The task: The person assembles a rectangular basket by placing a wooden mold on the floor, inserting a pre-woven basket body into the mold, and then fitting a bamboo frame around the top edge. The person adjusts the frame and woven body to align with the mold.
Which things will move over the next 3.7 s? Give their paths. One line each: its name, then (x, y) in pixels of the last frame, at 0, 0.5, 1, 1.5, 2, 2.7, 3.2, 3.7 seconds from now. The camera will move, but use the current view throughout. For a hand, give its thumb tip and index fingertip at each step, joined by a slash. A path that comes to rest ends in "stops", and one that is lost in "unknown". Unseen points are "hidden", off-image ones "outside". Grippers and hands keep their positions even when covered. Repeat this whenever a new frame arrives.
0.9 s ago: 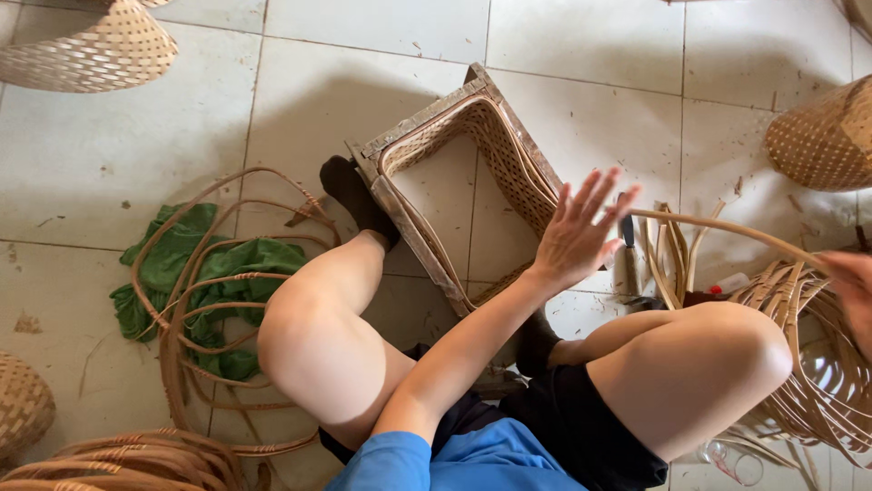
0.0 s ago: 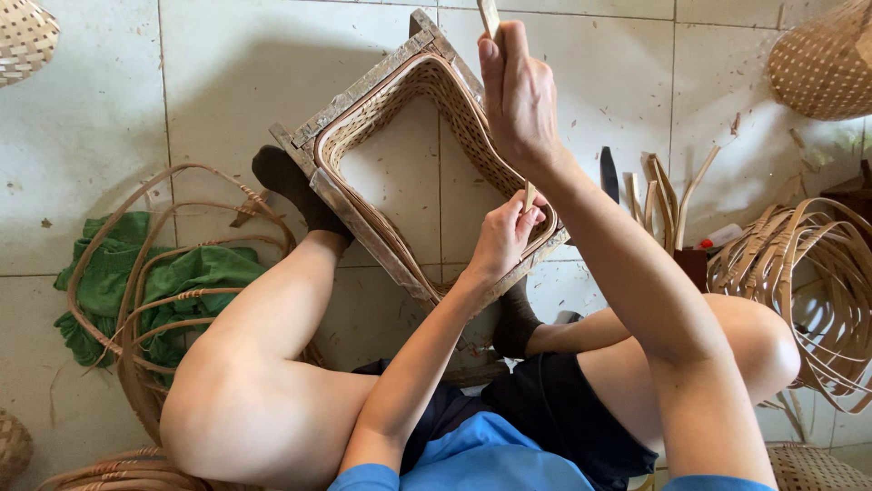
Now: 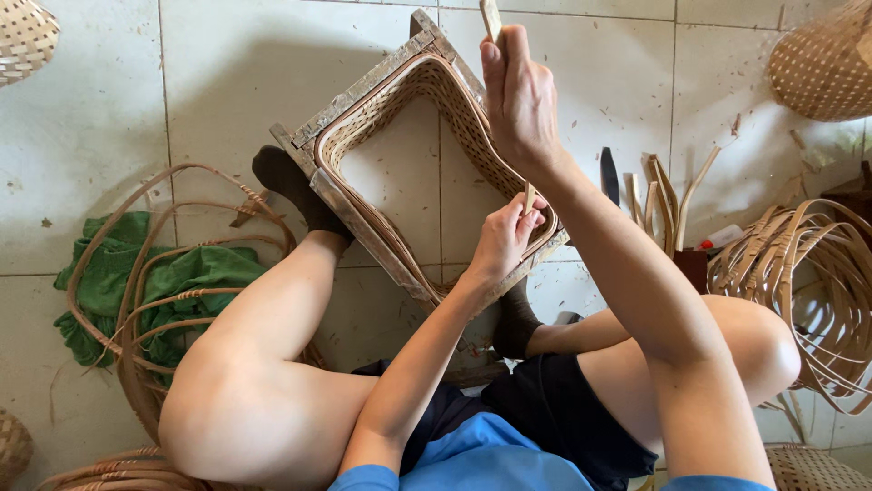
long curved bamboo strip: (512, 123) (515, 132) (506, 161) (486, 174) (483, 164) (436, 177) (442, 170) (460, 170)
short flat bamboo strip: hidden hidden hidden hidden hidden (637, 262) (708, 246) (650, 145)
left hand: (536, 212)/(539, 205) (534, 216)/(536, 214) (527, 211)/(527, 207) (510, 205)/(510, 203) (515, 199)/(517, 194) (472, 286)/(468, 278) (474, 274)/(467, 263) (505, 258)/(495, 227)
right hand: (490, 46)/(498, 59) (491, 51)/(499, 68) (452, 103)/(460, 87) (432, 125)/(431, 106) (431, 124)/(431, 96) (657, 288)/(658, 287) (749, 293)/(753, 300) (556, 65)/(556, 31)

